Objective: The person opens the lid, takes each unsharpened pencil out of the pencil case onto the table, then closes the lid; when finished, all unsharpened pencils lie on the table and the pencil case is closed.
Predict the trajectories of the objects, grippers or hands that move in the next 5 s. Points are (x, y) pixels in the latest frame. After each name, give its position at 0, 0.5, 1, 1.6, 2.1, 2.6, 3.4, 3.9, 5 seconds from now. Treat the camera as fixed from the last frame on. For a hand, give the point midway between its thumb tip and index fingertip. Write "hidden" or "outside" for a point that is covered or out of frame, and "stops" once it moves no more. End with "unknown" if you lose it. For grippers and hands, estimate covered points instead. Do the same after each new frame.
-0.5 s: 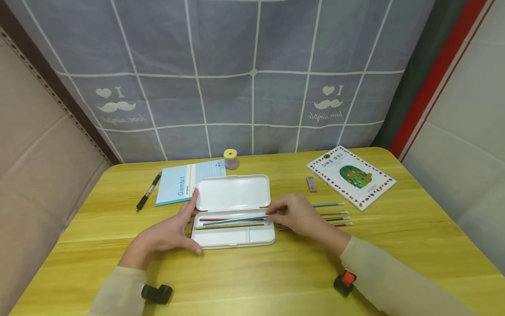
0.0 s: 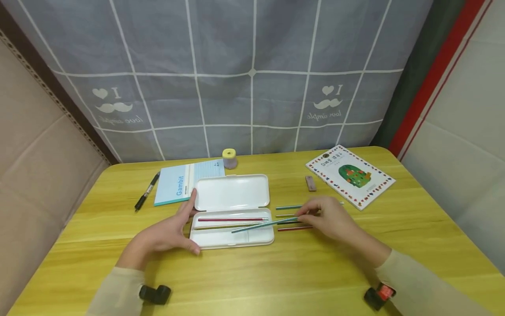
teal striped pencil: (267, 225) (284, 228) (299, 231) (315, 233) stops
right hand: (298, 218) (314, 226) (330, 230) (346, 232) (346, 233) (345, 231) (299, 218) (263, 216) (253, 220)

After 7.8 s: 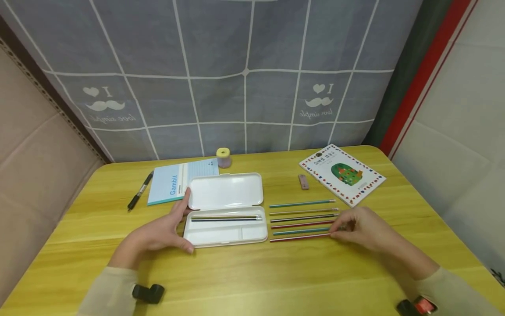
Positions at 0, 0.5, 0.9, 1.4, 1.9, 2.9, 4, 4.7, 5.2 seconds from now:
red striped pencil: (305, 238) (306, 237) (308, 239) (309, 250) stops
yellow striped pencil: (226, 217) (226, 217) (226, 217) (226, 217) (226, 217) (226, 217) (227, 223) (262, 219) (287, 236)
right hand: (333, 237) (334, 239) (335, 239) (325, 234) (282, 215) (251, 220) (254, 217) (292, 219) (317, 232)

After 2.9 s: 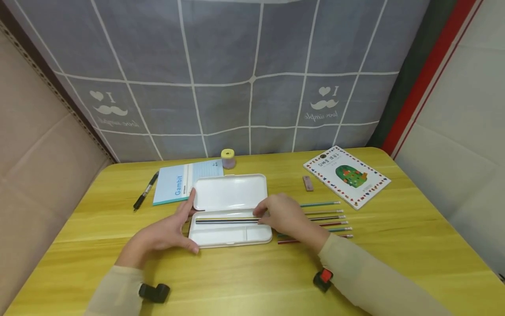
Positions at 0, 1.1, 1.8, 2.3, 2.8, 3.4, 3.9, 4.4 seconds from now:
yellow striped pencil: (229, 219) (232, 220) (266, 217) (291, 234) (308, 243) (315, 250) (315, 250) (311, 249)
right hand: (255, 220) (258, 216) (296, 220) (321, 232) (339, 243) (345, 250) (341, 248) (302, 223)

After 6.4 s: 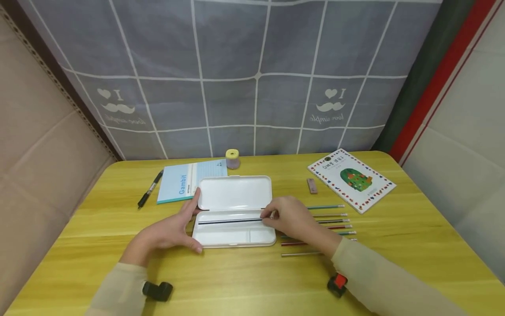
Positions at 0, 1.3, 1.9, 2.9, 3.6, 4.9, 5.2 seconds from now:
dark blue striped pencil: (233, 221) (291, 235) (316, 261) (323, 264) stops
right hand: (261, 222) (325, 239) (352, 261) (355, 265) (301, 235) (267, 191) (263, 195)

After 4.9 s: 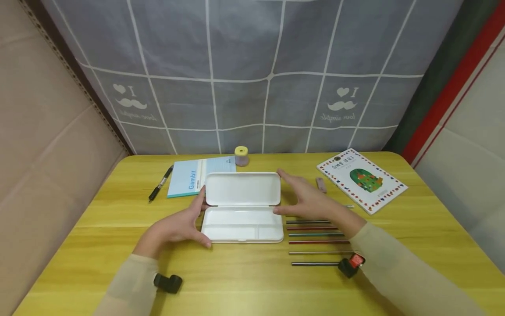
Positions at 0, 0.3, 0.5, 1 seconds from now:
white plastic pencil case: (243, 207) (242, 210) (241, 215) (240, 221)
right hand: (276, 188) (272, 192) (270, 199) (270, 222)

